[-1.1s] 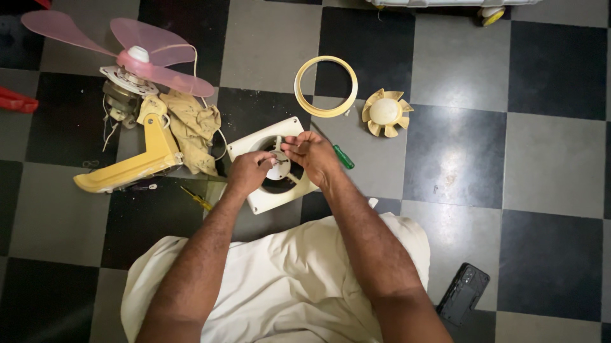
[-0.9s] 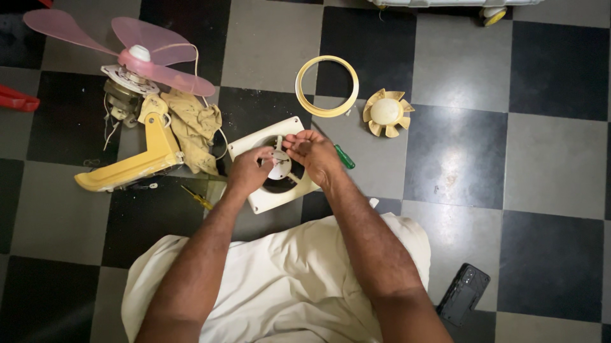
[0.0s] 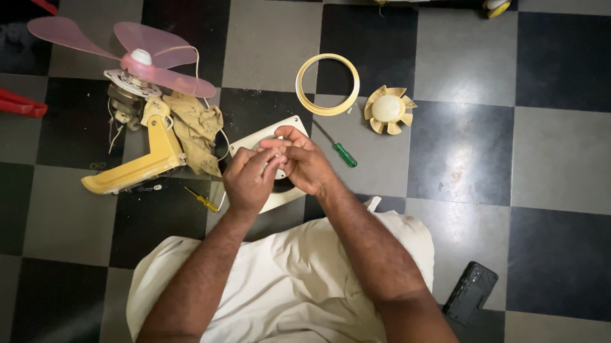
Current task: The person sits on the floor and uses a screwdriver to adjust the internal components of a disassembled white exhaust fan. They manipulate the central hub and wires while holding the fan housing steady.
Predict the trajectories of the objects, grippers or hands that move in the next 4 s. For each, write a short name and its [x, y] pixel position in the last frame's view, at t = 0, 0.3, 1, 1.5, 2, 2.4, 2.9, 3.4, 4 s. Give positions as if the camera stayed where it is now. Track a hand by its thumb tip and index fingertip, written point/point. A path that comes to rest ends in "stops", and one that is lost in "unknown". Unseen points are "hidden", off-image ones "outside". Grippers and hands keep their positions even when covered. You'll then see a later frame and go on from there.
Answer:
small thin metal screw: [278, 155] [260, 157] [278, 148] [272, 161] [271, 156] [268, 163] stops
left hand: [279, 159]/[274, 148] [274, 155]/[269, 144] [269, 162]/[265, 153] [271, 164]/[267, 146] [262, 159]/[262, 152] [253, 159]/[258, 153] [258, 161]/[262, 156] stops
right hand: [282, 147]/[276, 134] [278, 143]/[270, 140] [277, 146]/[276, 143] [272, 158]/[270, 151] [276, 157]/[276, 147] [273, 165]/[272, 158] [272, 165]/[272, 159] [272, 166]/[271, 161] [277, 163]/[274, 161]

